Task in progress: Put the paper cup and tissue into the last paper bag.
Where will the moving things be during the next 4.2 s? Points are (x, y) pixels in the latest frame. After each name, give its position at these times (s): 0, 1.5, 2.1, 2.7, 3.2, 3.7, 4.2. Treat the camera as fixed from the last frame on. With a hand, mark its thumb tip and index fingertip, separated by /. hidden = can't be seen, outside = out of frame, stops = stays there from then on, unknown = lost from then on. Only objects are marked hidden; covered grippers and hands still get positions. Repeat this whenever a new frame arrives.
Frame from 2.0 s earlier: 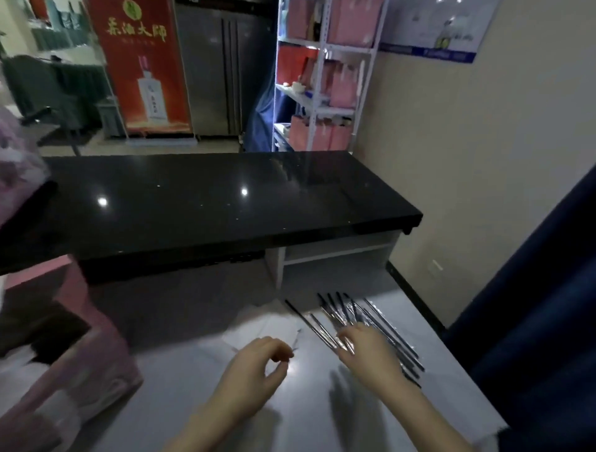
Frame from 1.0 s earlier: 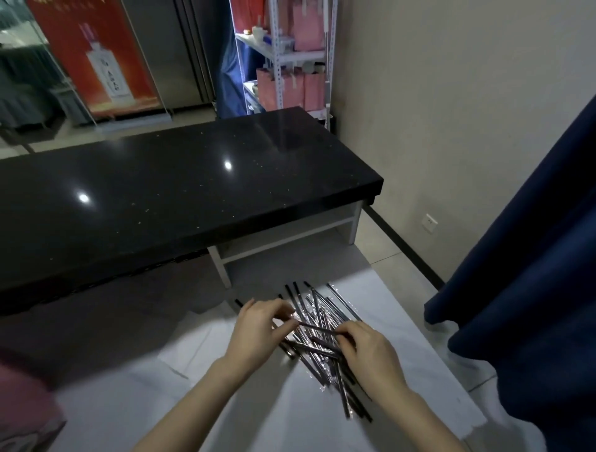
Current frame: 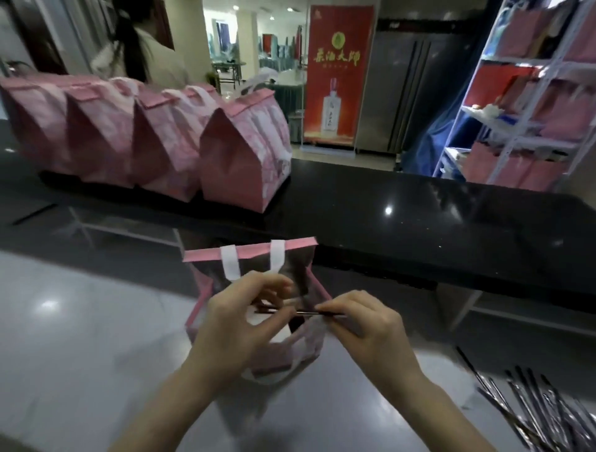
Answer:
pink bag with white handles: (256, 312) (275, 309) (265, 318) (265, 320) (265, 321) (268, 319) (271, 317)
left hand: (294, 310)/(292, 285) (211, 271)/(207, 219) (199, 279)/(208, 249) (189, 284)/(203, 272) (210, 285)/(210, 272) (193, 290)/(196, 286) (196, 294)/(207, 283)
right hand: (324, 322)/(320, 307) (287, 237)/(282, 237) (288, 303)/(274, 245) (302, 290)/(288, 269) (294, 290)/(289, 278) (302, 286)/(299, 284) (301, 285)/(298, 281)

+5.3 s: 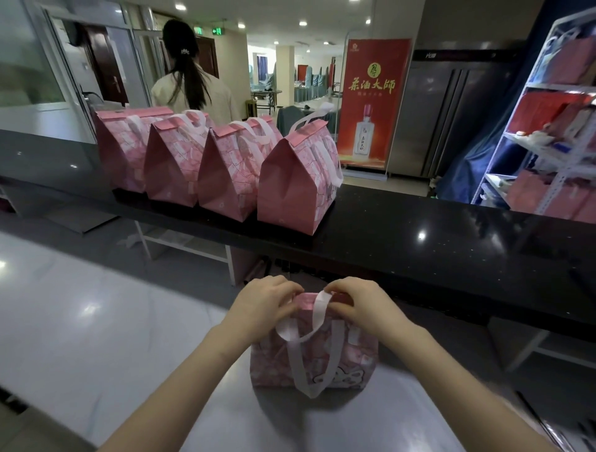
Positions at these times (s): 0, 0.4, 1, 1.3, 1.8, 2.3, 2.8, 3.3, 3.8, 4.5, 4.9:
pink bag with white handles: (314, 345) (314, 347) (314, 348) (316, 342) (289, 344) (276, 369) (289, 376) (230, 387) outside outside outside
left hand: (304, 299)/(304, 286) (301, 299)/(301, 298) (314, 300)/(312, 297) (291, 306)/(292, 291) (235, 315)/(234, 315) (262, 377)/(254, 380) (255, 437)/(248, 404) outside/(192, 411) outside outside outside
right hand: (328, 303)/(323, 290) (333, 302)/(327, 303) (325, 303)/(317, 299) (345, 306)/(338, 294) (338, 291)/(329, 284) (295, 391)/(303, 351) (315, 437)/(332, 383) outside/(264, 391) outside outside (6, 201)/outside

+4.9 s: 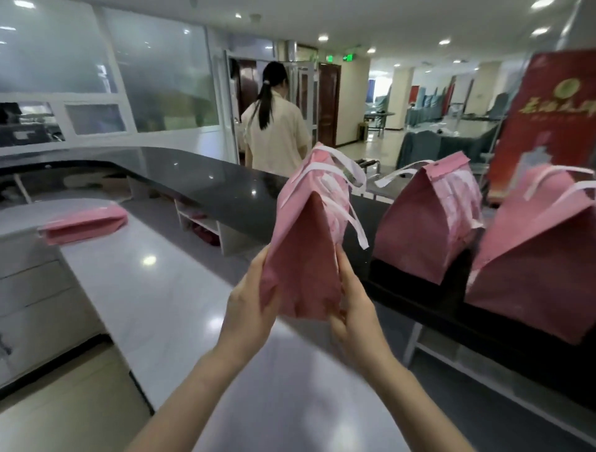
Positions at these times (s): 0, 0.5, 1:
pink bag with white handles: (305, 240) (324, 208) (352, 197)
left hand: (277, 287)/(271, 243) (301, 236)/(304, 200) (324, 221)/(331, 191)
right hand: (328, 307)/(336, 246) (334, 252)/(341, 203) (357, 240)/(366, 201)

